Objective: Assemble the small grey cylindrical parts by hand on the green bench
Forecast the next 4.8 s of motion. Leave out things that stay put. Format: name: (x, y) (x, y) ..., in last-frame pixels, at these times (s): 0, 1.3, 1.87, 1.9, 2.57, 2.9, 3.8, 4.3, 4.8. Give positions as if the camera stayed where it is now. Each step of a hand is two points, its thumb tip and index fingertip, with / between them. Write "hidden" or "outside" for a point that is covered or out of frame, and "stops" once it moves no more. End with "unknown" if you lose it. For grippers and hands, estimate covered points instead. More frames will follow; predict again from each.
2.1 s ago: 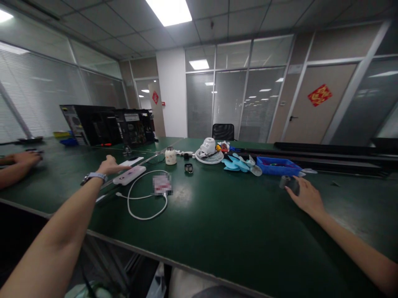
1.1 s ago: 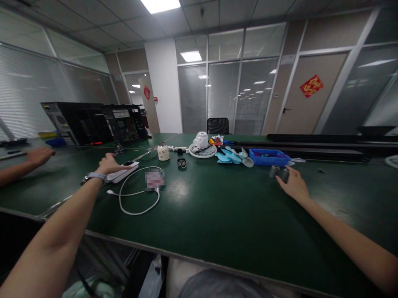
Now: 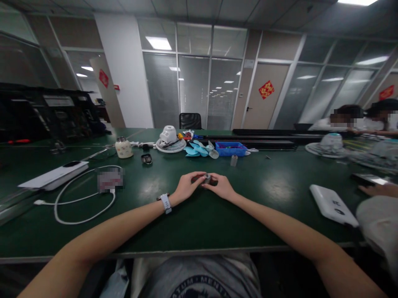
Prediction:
small grey metal cylinder: (208, 178) (210, 177) (246, 165) (247, 164) (245, 166) stops
small grey metal cylinder: (234, 161) (234, 161) (234, 161) (234, 161) (234, 161) (234, 161) (234, 161) (234, 161) (209, 180)
left hand: (204, 178)/(207, 174) (190, 179)/(191, 178) (181, 173)/(185, 174) (181, 173)/(184, 174) (180, 175)/(183, 175) (180, 176)/(184, 176) (181, 176)/(184, 176) (182, 177)/(185, 177) (197, 177)/(198, 172)
right hand: (203, 186)/(204, 177) (207, 183)/(208, 176) (241, 166)/(246, 162) (241, 165)/(248, 160) (188, 195)/(185, 186) (227, 164)/(225, 162) (245, 160)/(246, 159) (233, 157)/(238, 158) (210, 179)/(212, 176)

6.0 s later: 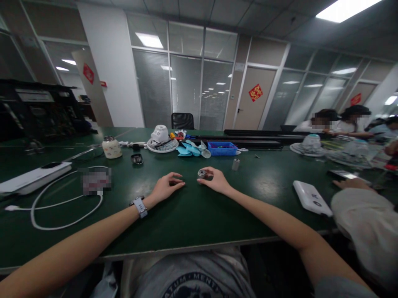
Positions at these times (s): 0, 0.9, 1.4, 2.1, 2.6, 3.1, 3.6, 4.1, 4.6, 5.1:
small grey metal cylinder: (236, 165) (236, 165) (236, 165) (236, 165) (236, 162) (236, 163) (197, 180) (196, 180) (214, 166) (238, 162)
small grey metal cylinder: (201, 174) (226, 160) stops
left hand: (184, 183)/(183, 177) (170, 173)/(174, 179) (173, 172)/(173, 181) (174, 173)/(174, 183) (175, 173)/(174, 183) (176, 173)/(176, 183) (189, 176)/(190, 173) (195, 171)/(193, 167) (184, 188)/(184, 177) (178, 174)/(178, 176)
right hand: (200, 178)/(201, 169) (199, 168)/(198, 163) (199, 165)/(199, 164) (226, 154)/(228, 154) (232, 166)/(235, 160) (231, 166)/(234, 163) (194, 187)/(194, 177) (193, 188)/(194, 178) (210, 170)/(212, 164) (232, 164)/(241, 157)

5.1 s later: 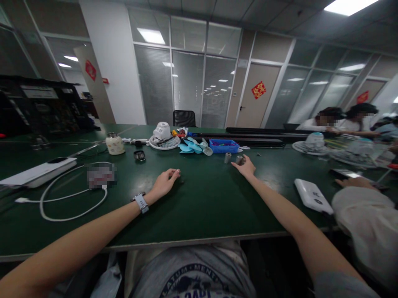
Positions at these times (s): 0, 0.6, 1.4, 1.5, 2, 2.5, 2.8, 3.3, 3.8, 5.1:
right hand: (233, 162)/(242, 155) (181, 193)/(178, 181) (234, 160)/(236, 153) (234, 159)/(237, 153) (237, 160)/(239, 153) (238, 160)/(238, 152) (237, 160)/(240, 153) (242, 155)/(241, 152) (241, 155)/(239, 152) (225, 157)/(230, 157)

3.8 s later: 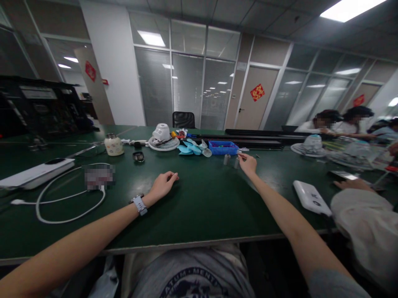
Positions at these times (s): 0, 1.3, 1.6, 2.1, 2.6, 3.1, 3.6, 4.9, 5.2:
small grey metal cylinder: (226, 160) (226, 160) (220, 159) (195, 177) (198, 178) (195, 180) (196, 179) (197, 178) (199, 177)
left hand: (178, 174)/(178, 179) (179, 175)/(179, 181) (179, 174)/(179, 179) (195, 183)/(197, 174) (196, 182)/(198, 176) (188, 180)/(186, 175) (190, 190)/(187, 182) (181, 177)/(183, 185) (179, 178)/(183, 184)
right hand: (240, 156)/(238, 154) (225, 158)/(230, 158) (218, 159)/(222, 158) (194, 182)/(201, 180) (194, 187)/(200, 183) (193, 186)/(198, 180) (195, 185)/(199, 179) (195, 183)/(197, 177) (201, 174)/(200, 173)

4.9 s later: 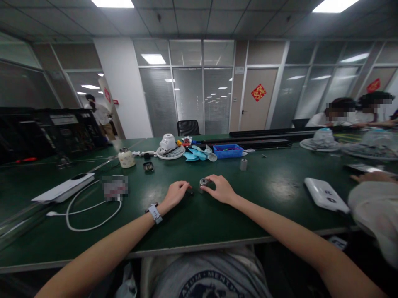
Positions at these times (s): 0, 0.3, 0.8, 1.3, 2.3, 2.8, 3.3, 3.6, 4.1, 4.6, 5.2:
small grey metal cylinder: (243, 165) (243, 165) (243, 165) (243, 165) (243, 165) (243, 165) hidden hidden hidden (243, 165) (234, 156)
small grey metal cylinder: (203, 182) (205, 181) (217, 171) (230, 169) stops
left hand: (188, 183)/(191, 190) (186, 183)/(191, 190) (187, 181)/(190, 190) (188, 181)/(189, 189) (186, 179)/(185, 180) stops
right hand: (202, 188)/(204, 181) (207, 178)/(206, 178) (219, 167)/(218, 169) (229, 167)/(232, 164) (194, 197)/(190, 191) (200, 182)/(199, 181) (232, 162)/(231, 162) (231, 162)/(231, 162) (234, 160)/(235, 161) (241, 165)/(248, 163) (229, 160)/(233, 159)

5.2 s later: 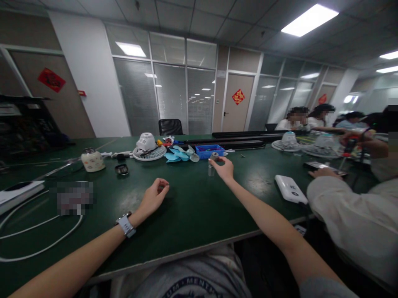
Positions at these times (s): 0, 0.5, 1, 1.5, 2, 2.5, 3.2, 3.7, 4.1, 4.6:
small grey metal cylinder: (215, 157) (180, 189) (179, 189) (184, 188) (203, 162) (223, 165) stops
left hand: (169, 186)/(168, 184) (178, 188)/(177, 180) (175, 185)/(172, 179) (175, 195)/(172, 186) (174, 191)/(169, 181) (170, 186)/(169, 182) (166, 183)/(163, 180) stops
right hand: (210, 161)/(214, 160) (178, 199)/(181, 190) (178, 199)/(180, 189) (182, 195)/(183, 187) (204, 161)/(202, 163) (221, 166)/(223, 166) (173, 200)/(168, 194) (199, 167)/(197, 166) (225, 157)/(224, 158) (225, 158)/(224, 159)

